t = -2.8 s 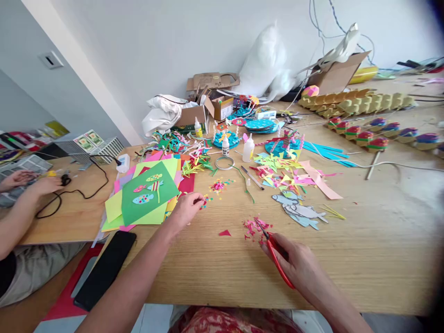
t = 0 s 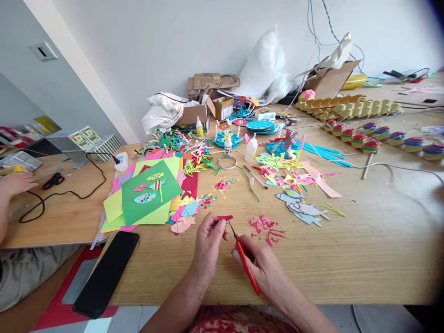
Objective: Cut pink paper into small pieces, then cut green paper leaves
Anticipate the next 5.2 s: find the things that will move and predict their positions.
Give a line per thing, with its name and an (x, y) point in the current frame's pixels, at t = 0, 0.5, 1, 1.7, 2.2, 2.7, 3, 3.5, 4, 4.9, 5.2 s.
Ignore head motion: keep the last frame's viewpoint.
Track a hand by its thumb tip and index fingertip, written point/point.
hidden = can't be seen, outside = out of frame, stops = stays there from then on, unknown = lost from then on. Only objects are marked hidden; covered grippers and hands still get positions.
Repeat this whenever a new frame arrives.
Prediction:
red-handled scissors: (243, 255) (242, 257) (240, 258) (257, 228) (278, 238) (276, 248) (278, 250) (279, 253) (279, 255) (279, 233) (282, 227)
triangular dark pink paper scrap: (225, 218) (228, 224) (221, 225) (243, 232) (253, 217) (262, 214) (263, 218) (262, 219) (261, 219) (266, 227) (265, 225)
left hand: (225, 221)/(229, 224) (229, 226)/(230, 232) (225, 228)/(225, 235) (245, 236)/(243, 243) (256, 219)/(253, 227) (264, 218)/(263, 226) (266, 220)/(265, 227) (264, 221)/(262, 227) (262, 219)/(260, 224) (265, 232)/(269, 236) (264, 228)/(264, 230)
right hand: (233, 249)/(243, 261) (233, 247)/(240, 260) (231, 249)/(239, 267) (247, 233)/(251, 231) (264, 229)/(269, 238) (265, 240)/(265, 246) (267, 240)/(271, 252) (267, 243)/(280, 259) (268, 245)/(281, 261) (268, 230)/(270, 229) (267, 227)/(270, 226)

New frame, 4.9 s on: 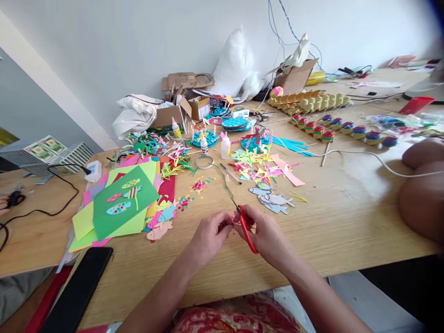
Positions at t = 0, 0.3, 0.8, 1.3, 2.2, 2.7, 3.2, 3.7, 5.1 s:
red-handled scissors: (245, 227) (248, 220) (244, 240) (238, 244) (240, 244) (240, 244) (242, 248) (244, 249) (251, 237)
triangular dark pink paper scrap: (233, 222) (232, 221) (223, 216) (224, 215) (222, 216) (222, 215) (225, 219) (224, 220) (184, 199)
left hand: (233, 227)/(237, 230) (231, 223)/(233, 225) (223, 215)/(224, 221) (224, 215)/(226, 220) (222, 215)/(223, 220) (224, 217)/(225, 224) (228, 221)/(227, 229) (226, 222)/(226, 227) (180, 200)/(182, 206)
right hand: (236, 225)/(238, 224) (235, 222)/(238, 221) (232, 230)/(237, 238) (228, 235)/(236, 242) (230, 238)/(242, 249) (230, 237)/(242, 249) (230, 239)/(241, 249) (232, 242)/(245, 254) (245, 230)/(251, 239)

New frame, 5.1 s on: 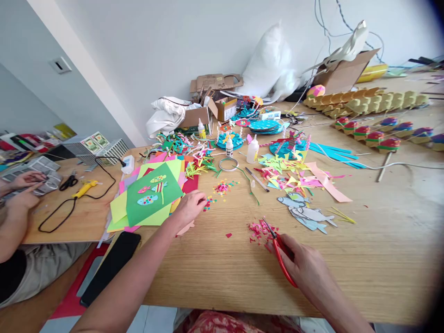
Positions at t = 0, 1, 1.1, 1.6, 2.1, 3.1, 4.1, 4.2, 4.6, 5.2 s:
red-handled scissors: (279, 252) (274, 256) (274, 256) (277, 253) (269, 229) (269, 258) stops
small dark pink paper offcut: (228, 235) (229, 234) (230, 234) (236, 234) (255, 229) (253, 221) (252, 224) (252, 225) (250, 223) (249, 222)
left hand: (203, 200)/(205, 206) (229, 236)/(229, 236) (229, 234)/(229, 236) (232, 233)/(236, 237) (255, 233)/(255, 230) (255, 225)/(254, 228) (253, 226)/(251, 229) (253, 226)/(251, 229) (251, 224)/(250, 227) (250, 222)/(248, 227)
right hand: (272, 242)/(278, 254) (265, 248)/(271, 260) (265, 248)/(271, 260) (265, 246)/(273, 255) (257, 230)/(261, 230) (257, 246)/(261, 255) (258, 248)/(272, 263) stops

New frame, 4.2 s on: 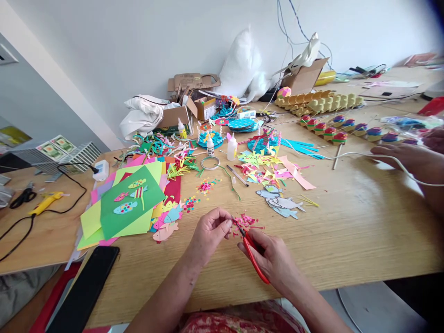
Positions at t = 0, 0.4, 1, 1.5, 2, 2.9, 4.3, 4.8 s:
red-handled scissors: (250, 251) (250, 251) (250, 251) (252, 254) (253, 255) (253, 258) (275, 248) (282, 243)
small dark pink paper offcut: (232, 220) (231, 219) (230, 218) (233, 221) (235, 224) (232, 225) (185, 203) hidden
left hand: (234, 221)/(232, 224) (232, 220)/(231, 223) (231, 218)/(230, 223) (236, 223)/(234, 227) (238, 226)/(237, 230) (233, 227)/(232, 228) (184, 208)/(188, 210) (238, 260)/(241, 232)
right hand: (240, 242)/(252, 254) (239, 244)/(252, 256) (240, 244)/(252, 257) (241, 245)/(252, 259) (241, 246)/(250, 259) (241, 248)/(256, 262) (266, 240)/(272, 248) (274, 236)/(277, 244)

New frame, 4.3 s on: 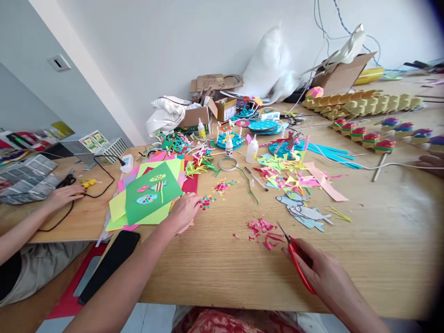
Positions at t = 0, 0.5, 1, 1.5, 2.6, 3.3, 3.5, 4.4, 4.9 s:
red-handled scissors: (295, 258) (303, 254) (315, 198) (284, 168) (288, 152) (286, 157) (296, 156) (297, 159) (302, 175)
left hand: (200, 205)/(203, 208) (252, 264)/(257, 237) (252, 230)/(250, 237) (238, 214)/(245, 211) (241, 217)/(250, 217) (240, 217)/(249, 218) (240, 217)/(249, 219) (240, 216)/(249, 218) (245, 213)/(247, 206)
right hand: (285, 248)/(291, 258) (294, 246)/(297, 255) (306, 201)/(305, 197) (279, 170)/(281, 171) (277, 160)/(280, 155) (278, 163)/(280, 159) (286, 164)/(288, 160) (293, 157)/(294, 153) (284, 180)/(287, 180)

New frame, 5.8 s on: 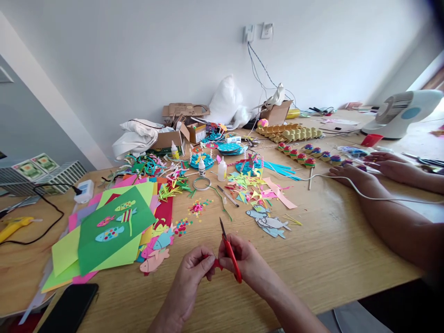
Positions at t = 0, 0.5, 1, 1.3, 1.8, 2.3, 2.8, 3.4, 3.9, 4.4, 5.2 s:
red-handled scissors: (230, 252) (235, 253) (225, 244) (227, 245) (225, 283) (220, 293) (220, 291) (221, 295) (220, 292) (220, 293) (223, 265)
elongated dark pink paper scrap: (216, 264) (208, 254) (208, 253) (208, 252) (195, 251) (199, 255) (199, 257) (193, 258) (197, 257) (200, 259) (201, 262)
left hand: (215, 257)/(213, 266) (202, 252)/(205, 256) (203, 255)/(208, 251) (192, 250)/(196, 241) (191, 254)/(193, 260) (197, 258)/(199, 264) (198, 260)/(199, 267) (194, 260)/(193, 261) (197, 261)/(198, 264) (200, 263)/(200, 264) (200, 265)/(200, 264)
right hand: (216, 263)/(223, 256) (224, 253)/(227, 254) (209, 253)/(217, 248) (214, 251)/(218, 250) (213, 275)/(223, 286) (206, 281)/(217, 294) (208, 283)/(219, 299) (210, 285)/(220, 299) (209, 282)/(218, 295) (210, 283)/(218, 296) (211, 275)/(216, 272)

